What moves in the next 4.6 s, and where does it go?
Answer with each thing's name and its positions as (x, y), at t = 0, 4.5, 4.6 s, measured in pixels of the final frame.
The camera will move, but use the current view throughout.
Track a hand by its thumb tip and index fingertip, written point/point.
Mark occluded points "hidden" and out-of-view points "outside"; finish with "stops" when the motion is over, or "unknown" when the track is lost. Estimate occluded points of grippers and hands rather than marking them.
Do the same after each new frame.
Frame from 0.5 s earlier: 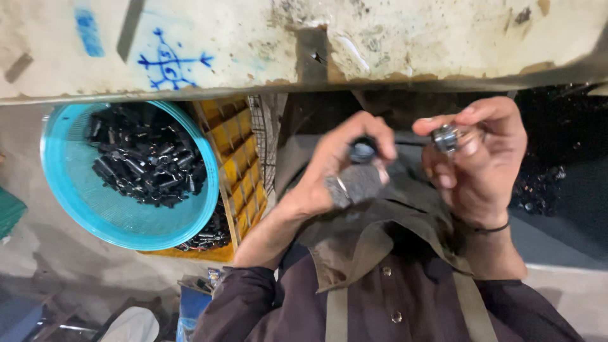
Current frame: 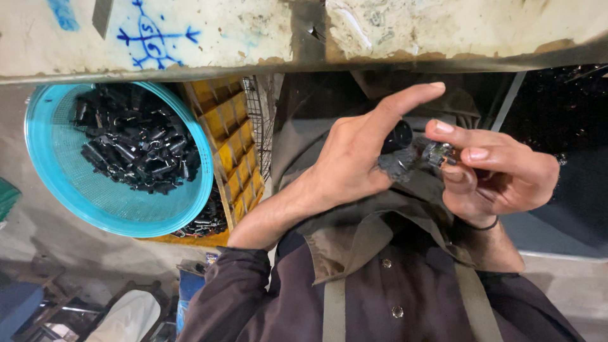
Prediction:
left hand: (406, 160)/(421, 84) outside outside

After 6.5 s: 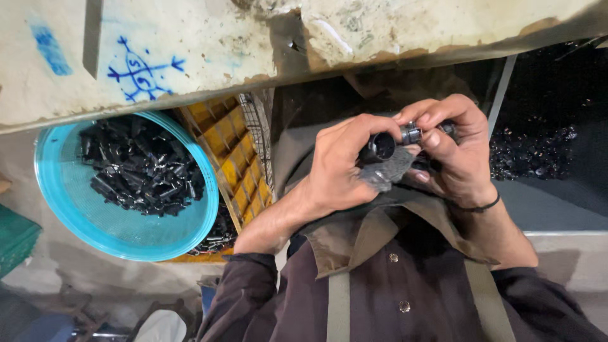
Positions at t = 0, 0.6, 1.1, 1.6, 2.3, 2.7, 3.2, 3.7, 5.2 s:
black cylindrical lock housing: (380, 147) (383, 168) hidden hidden hidden hidden hidden hidden hidden
handful of small black switch inserts: (432, 138) (436, 126) (440, 114) (422, 150) (441, 143) hidden hidden hidden (429, 138)
black cylindrical lock housing: hidden hidden hidden hidden (369, 160) (375, 176) (372, 177) (368, 178) hidden
left hand: (406, 155)/(390, 132) (381, 201)/(400, 108) (204, 176)/(162, 151) unknown
right hand: (434, 134)/(428, 126) (392, 168)/(399, 158) (486, 89)/(451, 78) (439, 131)/(414, 123) (428, 148)/(425, 129) (383, 176)/(389, 158) (373, 180)/(376, 169) (370, 171)/(375, 162) (456, 118)/(436, 106)

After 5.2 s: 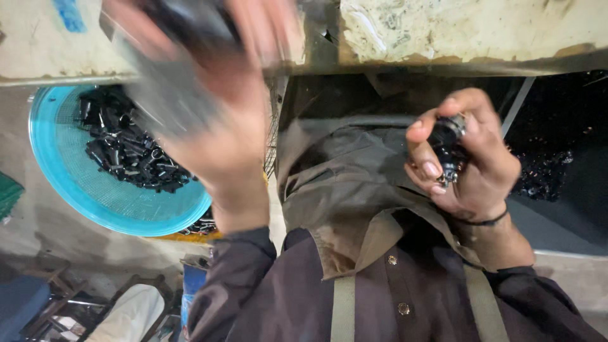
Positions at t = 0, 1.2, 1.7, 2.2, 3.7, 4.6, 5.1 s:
handful of small black switch inserts: (448, 147) (431, 160) (465, 144) hidden (441, 153) (431, 152) (425, 152)
right hand: (479, 131)/(460, 117) (450, 119)/(410, 129) (494, 131)/(474, 123) (437, 180)/(450, 165) (468, 140)/(449, 133) (398, 187)/(399, 174) (450, 127)/(414, 130)

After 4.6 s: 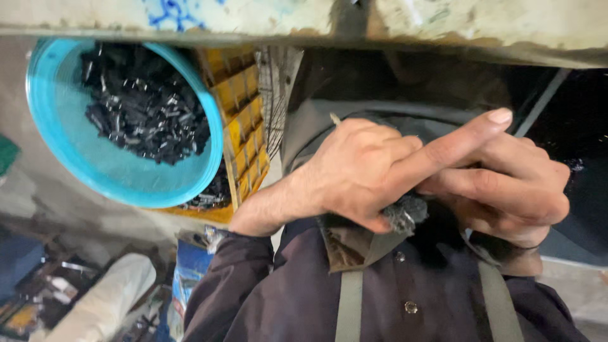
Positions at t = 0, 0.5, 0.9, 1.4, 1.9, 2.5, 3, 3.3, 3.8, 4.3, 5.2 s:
handful of small black switch inserts: (461, 145) (454, 144) (497, 131) (485, 133) (473, 135) (459, 138) (467, 140) (489, 136) hidden hidden (528, 144)
black cylindrical lock housing: hidden hidden hidden hidden hidden hidden outside (386, 136) hidden hidden hidden
left hand: (391, 212)/(467, 111) (222, 66)/(178, 10) unknown
right hand: (419, 179)/(424, 165) (485, 119)/(445, 119) (522, 136)/(531, 116) (453, 190)/(456, 168) (431, 181)/(441, 164) (492, 125)/(462, 122) (504, 122)/(466, 115) (507, 148)/(512, 121) (440, 192)/(445, 173) (446, 198)/(451, 179) (545, 141)/(548, 110)

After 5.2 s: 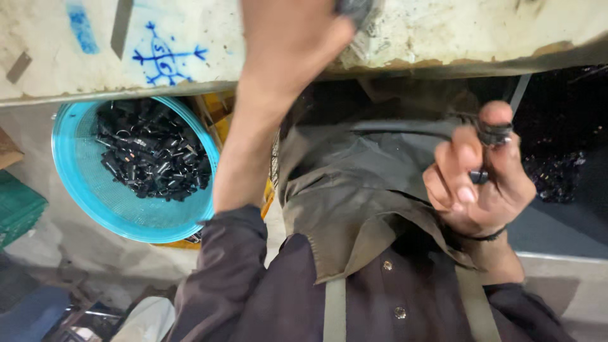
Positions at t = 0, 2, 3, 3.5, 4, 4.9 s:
handful of small black switch inserts: (488, 147) (488, 132) hidden hidden hidden hidden
left hand: (336, 28)/(325, 23) outside (369, 238)/(418, 135) (278, 161)/(226, 62) unknown
right hand: (503, 143)/(497, 115) (511, 144)/(493, 117) (406, 206)/(388, 184) unknown

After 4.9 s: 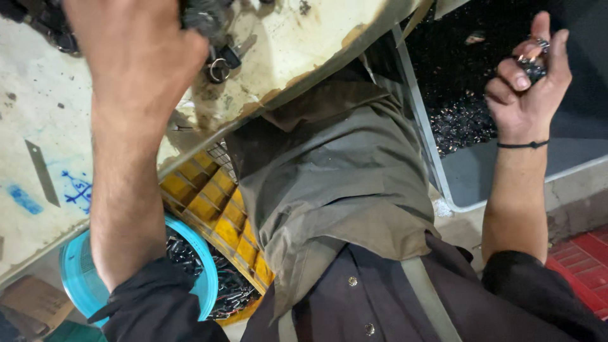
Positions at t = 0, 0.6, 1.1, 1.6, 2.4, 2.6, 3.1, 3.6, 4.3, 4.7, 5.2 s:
handful of small black switch inserts: (532, 63) (391, 126) (339, 140) (338, 134) (338, 121) (314, 152) (337, 153) (307, 187) hidden hidden (333, 118)
black cylindrical lock housing: hidden (230, 173) (306, 166) hidden hidden hidden hidden hidden hidden hidden hidden
black lock housing with keys: (220, 61) (220, 61) (220, 61) (220, 61) (220, 61) (220, 61) (132, 176) (277, 197) (276, 209) (276, 215) hidden
left hand: (168, 25)/outside (258, 194)/(249, 162) (335, 166)/(307, 145) (325, 195)/(284, 130) (181, 233)/(138, 222) (176, 184)/(126, 170) (191, 145)/(166, 123) (313, 196)/(258, 142) (331, 230)/(297, 131) (322, 250)/(261, 152) (175, 242)/(129, 215)
right hand: (570, 33)/(547, 25) (416, 96)/(401, 102) (336, 149)/(337, 143) (321, 177)/(316, 167) (341, 95)/(326, 92) (321, 118)/(290, 140) (351, 141)/(332, 127) (307, 206)/(318, 178) (322, 188)/(316, 180) (281, 217)/(273, 208) (333, 125)/(316, 109)

